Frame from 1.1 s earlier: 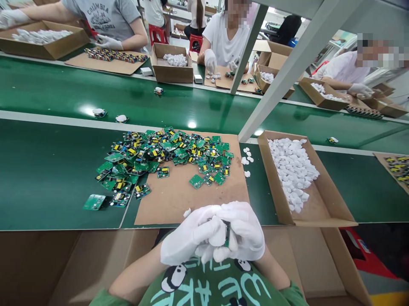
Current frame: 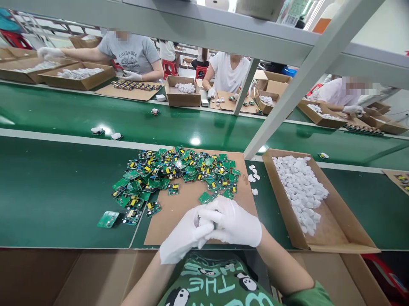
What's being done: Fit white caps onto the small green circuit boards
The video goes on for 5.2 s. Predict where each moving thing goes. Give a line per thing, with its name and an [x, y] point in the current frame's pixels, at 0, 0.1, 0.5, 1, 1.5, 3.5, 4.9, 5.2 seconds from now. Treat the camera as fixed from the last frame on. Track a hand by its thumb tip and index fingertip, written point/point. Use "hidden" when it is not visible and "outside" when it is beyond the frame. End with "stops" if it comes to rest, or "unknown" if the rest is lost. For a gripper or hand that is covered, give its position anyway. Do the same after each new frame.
small green circuit board with white cap: [210, 224] [216, 204] [231, 154] [231, 150] stops
handful of white caps: hidden hidden hidden hidden [314, 216] [259, 213] [222, 249] [220, 249]
left hand: [215, 219]/[218, 224] [198, 210]/[208, 212] [200, 200]/[199, 189] [208, 199]/[206, 187] [206, 223]/[206, 216] [256, 193]/[272, 200] [222, 233]/[225, 234] [226, 238]/[231, 235]
right hand: [201, 237]/[197, 222] [200, 213]/[194, 198] [225, 151]/[226, 145] [219, 231]/[214, 223] [309, 213]/[314, 212] [266, 203]/[265, 194] [241, 203]/[243, 197] [228, 247]/[220, 227]

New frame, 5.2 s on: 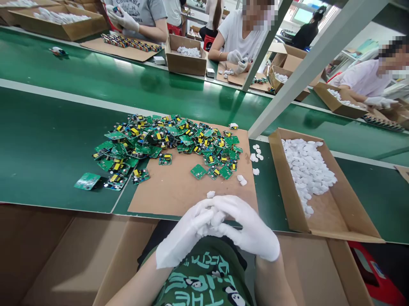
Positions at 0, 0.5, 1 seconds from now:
handful of white caps: [210, 223] [201, 219] [203, 224]
left hand: [218, 211]/[224, 210] [200, 203]/[212, 200] [198, 213]/[209, 208]
right hand: [219, 222]/[212, 200] [242, 209]/[234, 206] [209, 223]/[210, 224]

